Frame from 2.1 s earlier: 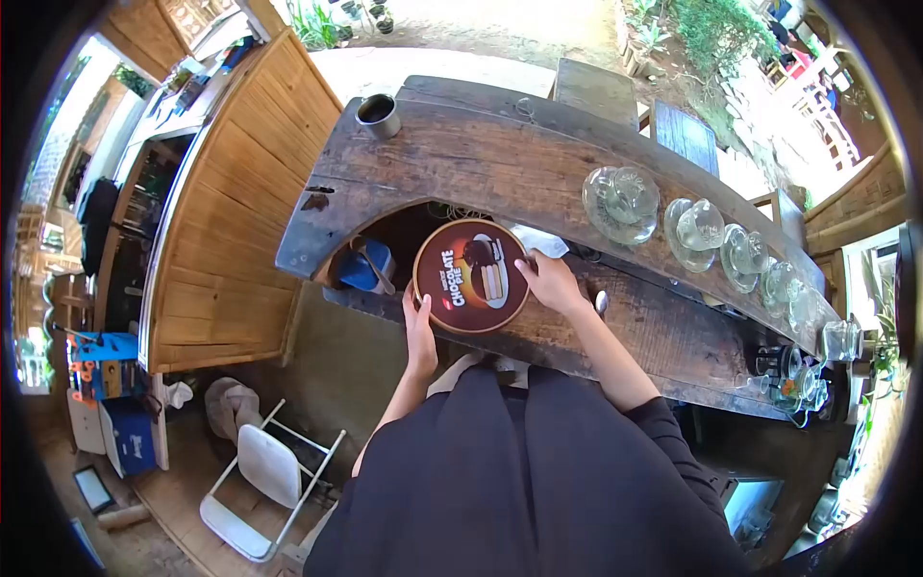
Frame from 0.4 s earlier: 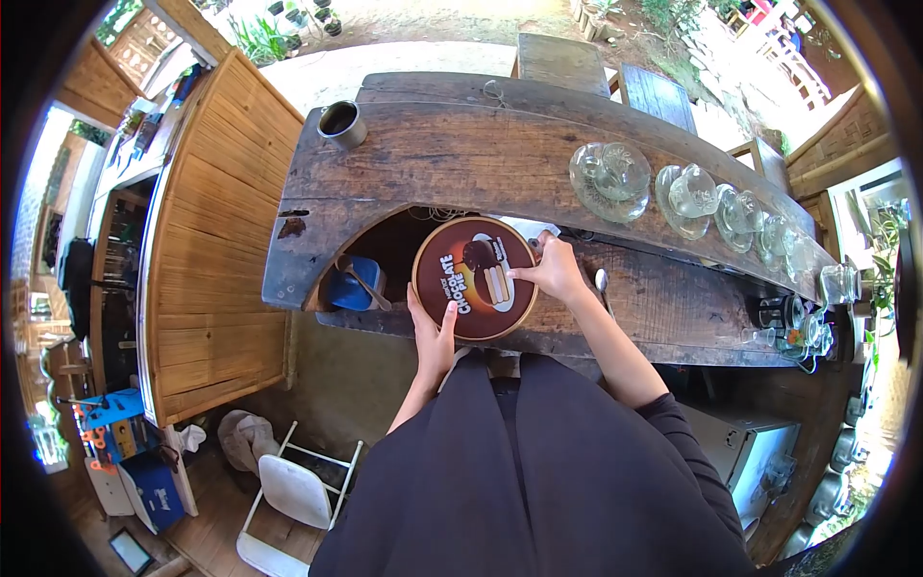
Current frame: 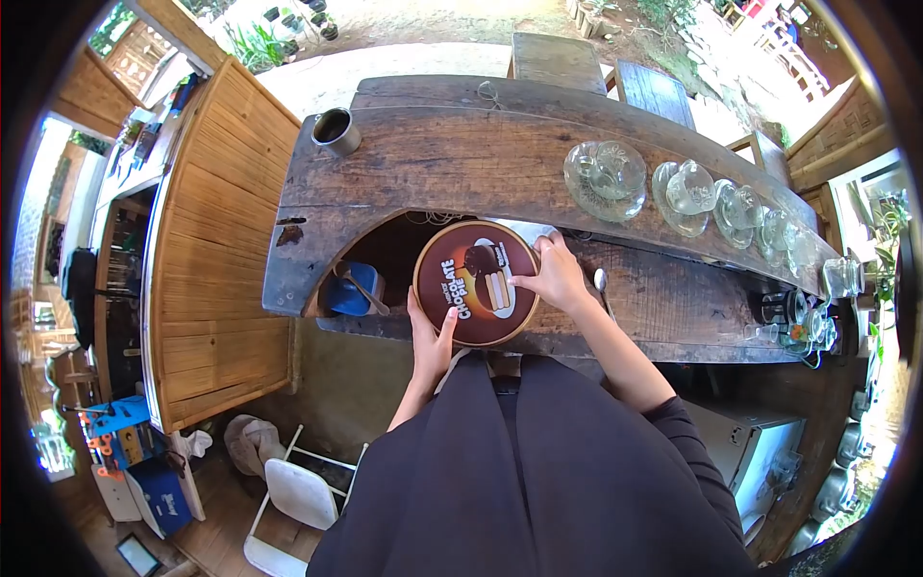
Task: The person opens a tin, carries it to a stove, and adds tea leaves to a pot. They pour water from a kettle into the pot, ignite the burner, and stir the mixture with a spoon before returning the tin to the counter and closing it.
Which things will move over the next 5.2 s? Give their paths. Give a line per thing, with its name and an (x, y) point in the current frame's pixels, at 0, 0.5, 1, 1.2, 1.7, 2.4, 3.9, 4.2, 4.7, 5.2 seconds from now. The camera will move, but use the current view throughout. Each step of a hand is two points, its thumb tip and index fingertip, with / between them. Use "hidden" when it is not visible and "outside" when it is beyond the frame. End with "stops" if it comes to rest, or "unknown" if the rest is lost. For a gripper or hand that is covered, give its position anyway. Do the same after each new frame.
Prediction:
round tin of tea leaves: (476, 286) (485, 290) (486, 296) (492, 296) (493, 293) (491, 289) hidden (506, 289) (506, 289) (498, 291)
round Chocolate Pie tin lid: (476, 283) (483, 287) (484, 292) (490, 292) (490, 291) (488, 288) (542, 297) (641, 324) (641, 302) (641, 302)
left hand: (452, 309)/(416, 286) (470, 301)/(423, 265) (550, 267)/(552, 261) (556, 272)/(555, 266) (556, 271)/(555, 268) (556, 275)/(550, 272) (494, 273)/(499, 268) (593, 330)/(590, 309) (506, 314)/(509, 301) (442, 299)/(430, 292)
right hand: (514, 282)/(540, 253) (523, 293)/(547, 270) (537, 294)/(556, 272) (565, 279)/(566, 272) (549, 282)/(547, 285) (555, 284)/(552, 291) (612, 269)/(597, 280) (695, 315)/(685, 315) (682, 327)/(687, 329) (578, 289)/(578, 292)

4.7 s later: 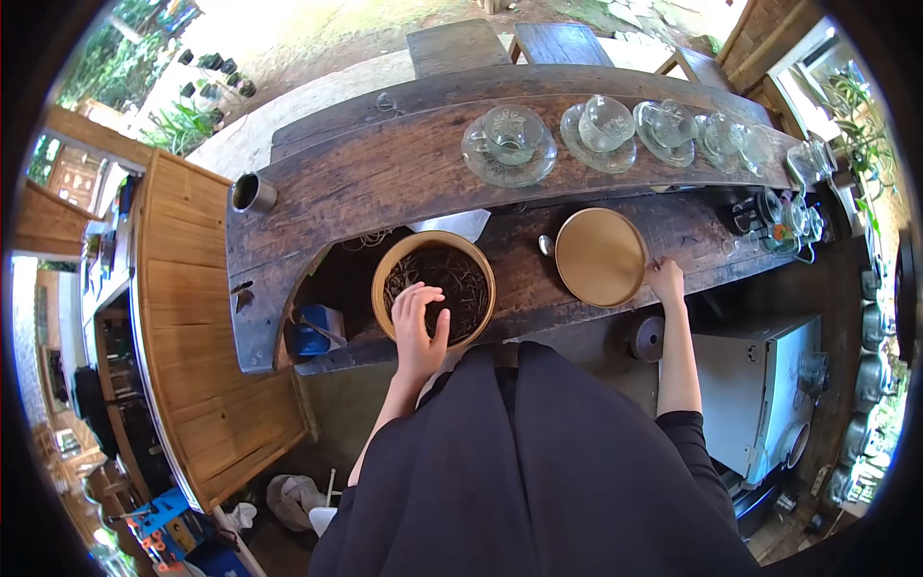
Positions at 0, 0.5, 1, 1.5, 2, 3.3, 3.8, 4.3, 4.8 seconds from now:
round tin of tea leaves: (434, 290) (431, 292) (433, 292) (566, 299) (709, 418) (796, 449) (797, 437) (805, 454) (800, 447)
left hand: (443, 313)/(440, 299) (384, 316)/(371, 313) (394, 328)/(380, 295) (506, 293)/(505, 258) (687, 383)/(692, 362) (795, 419)/(789, 420) (806, 412)/(798, 417) (814, 430)/(808, 432) (811, 421)/(804, 426)
right hand: (650, 265)/(658, 266) (505, 266)/(508, 268) (488, 265)/(490, 250) (627, 309)/(638, 319) (720, 447)/(721, 457) (789, 479)/(785, 481) (802, 486)/(799, 489) stops

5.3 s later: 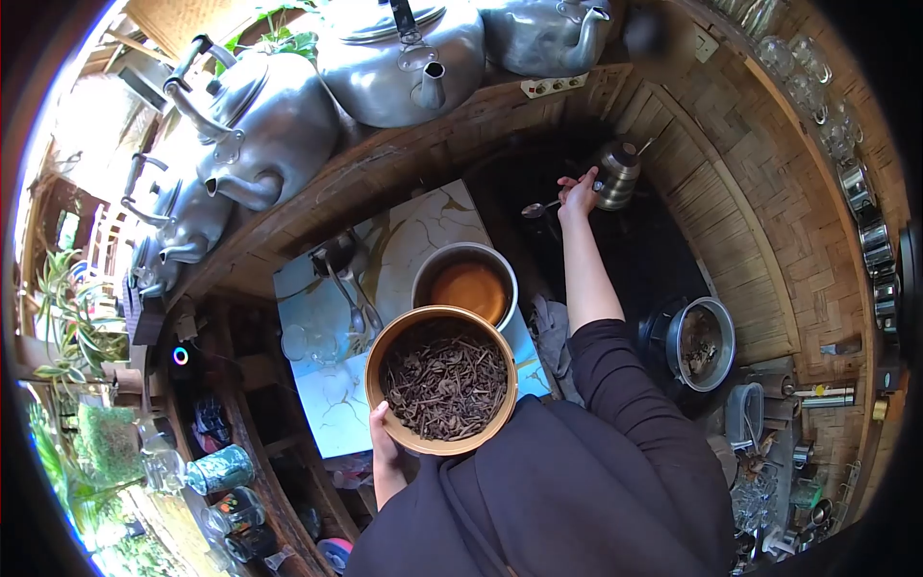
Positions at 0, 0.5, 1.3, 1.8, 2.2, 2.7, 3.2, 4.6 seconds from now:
round tin of tea leaves: (441, 379) (441, 382) (464, 389) (456, 397) (450, 398) (424, 399) (410, 387) (398, 342)
metal spoon: (551, 205) (567, 222) (615, 289) (608, 293) (606, 297) (591, 343) hidden (483, 293)
small ribbed steel gooseneck kettle: (616, 176) (631, 180) (677, 252) (670, 259) (666, 257) (656, 258) stops
left hand: (377, 404)/(401, 392) (377, 405)/(398, 389) (394, 403)/(409, 392) (390, 417)/(406, 399) (382, 415)/(401, 398) (362, 412)/(379, 396) (353, 398)/(353, 368) (345, 361)/(346, 336)
right hand: (596, 165)/(581, 176) (616, 185)/(600, 196) (666, 260)/(648, 261) (662, 264)/(644, 270) (656, 263)/(639, 270) (640, 302)/(620, 304) (416, 394)/(417, 373) (413, 315)/(405, 303)

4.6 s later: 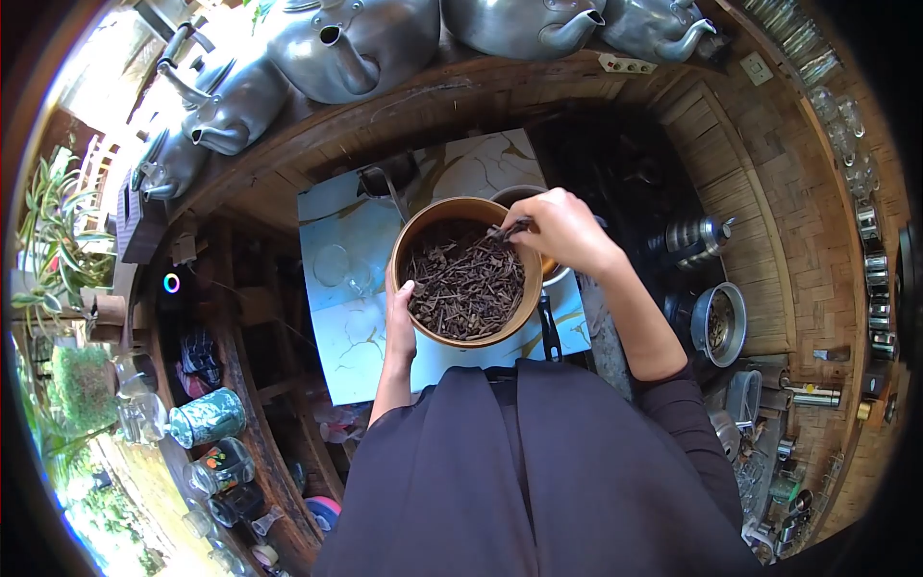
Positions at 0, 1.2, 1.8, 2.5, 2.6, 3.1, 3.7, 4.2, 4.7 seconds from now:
round tin of tea leaves: (466, 273) (437, 274) (418, 282) (410, 339) (408, 337) (401, 340) (408, 347) stops
metal spoon: (601, 225) (604, 219) hidden hidden hidden hidden hidden (565, 243) (548, 226)
left hand: (407, 286)/(406, 260) (374, 291)/(384, 274) (354, 321)/(372, 304) (364, 361)/(375, 348) (363, 359)/(374, 347) (346, 355)/(355, 343) (365, 352)/(351, 336) (383, 344)/(367, 328) (369, 349)/(357, 334)
right hand: (520, 237)/(512, 223) (525, 217)/(524, 209) (525, 237)/(539, 229) (569, 290)/(562, 273) (567, 291)/(556, 273) (517, 329)/(525, 317) (543, 329)/(564, 322) (596, 224)/(585, 222) (572, 219)/(564, 221)

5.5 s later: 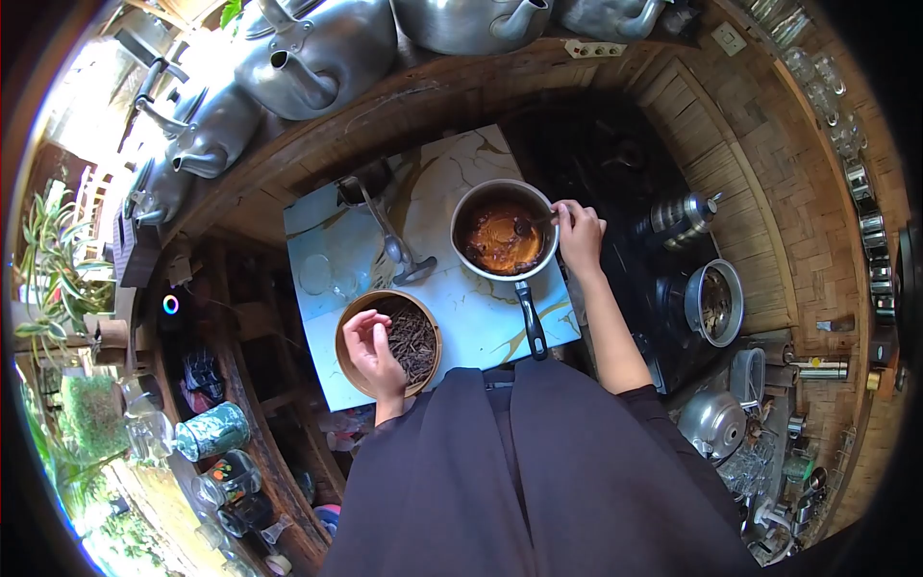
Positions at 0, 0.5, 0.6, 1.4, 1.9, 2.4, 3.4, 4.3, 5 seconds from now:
metal spoon: (538, 221) (544, 222) (549, 207) (589, 211) (578, 191) (492, 252) (467, 259) stops
saucepan with black handle: (505, 229) (505, 229) (505, 229) (500, 228) (454, 217) (373, 259) (265, 286) (260, 285) (267, 279)
medium aluminium kettle: (213, 128) (213, 128) (213, 128) (213, 128) (213, 128) (213, 128) (213, 128) (207, 130) (177, 152)
left hand: (378, 325)/(373, 312) (486, 335)/(488, 333) (492, 332)/(498, 330) (499, 305)/(499, 322) (455, 336)/(454, 352) (402, 377)/(408, 390) (285, 396)/(295, 407) (269, 391)/(279, 401) (275, 382)/(286, 393)
right hand: (562, 208)/(555, 209) (563, 232)/(557, 232) (575, 230)/(568, 228) (633, 247)/(624, 238) (598, 231)/(597, 219) (521, 265)/(516, 254) (178, 187)/(163, 171) (146, 99)/(150, 112) (129, 201)/(130, 186)

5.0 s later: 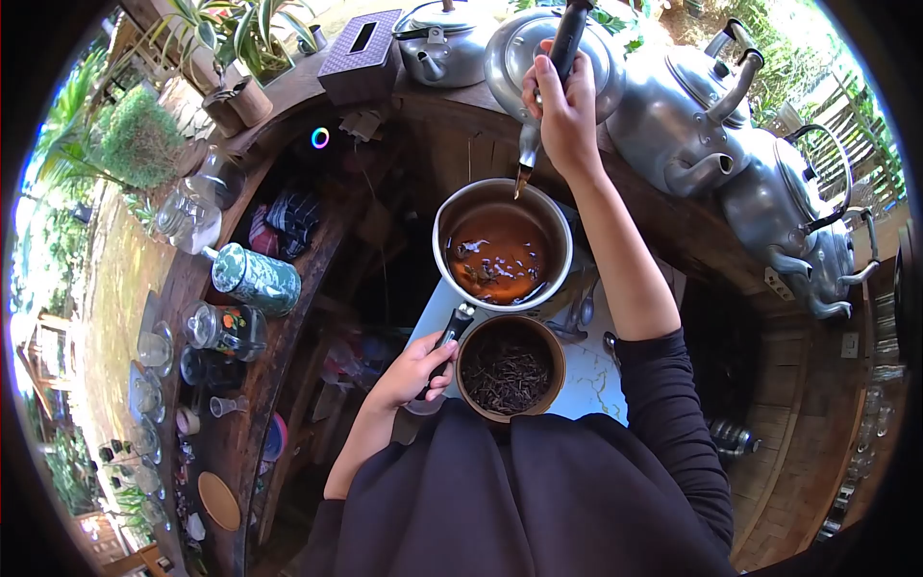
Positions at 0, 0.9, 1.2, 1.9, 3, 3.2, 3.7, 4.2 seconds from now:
saucepan with black handle: (502, 244) (499, 243) (501, 245) (509, 227) (465, 234) (469, 234) (564, 265) (661, 308)
left hand: (453, 341)/(452, 359) (458, 337)/(457, 354) (462, 338)/(460, 354) (468, 318)/(466, 335) (425, 326)/(426, 343) (426, 330)/(427, 347) (486, 354)/(481, 368) (593, 381)/(579, 393)
right hand: (539, 61)/(543, 50) (541, 66)/(545, 56) (542, 68)/(539, 56) outside/(567, 4) outside outside (694, 315)/(703, 312) (683, 353)/(687, 339)

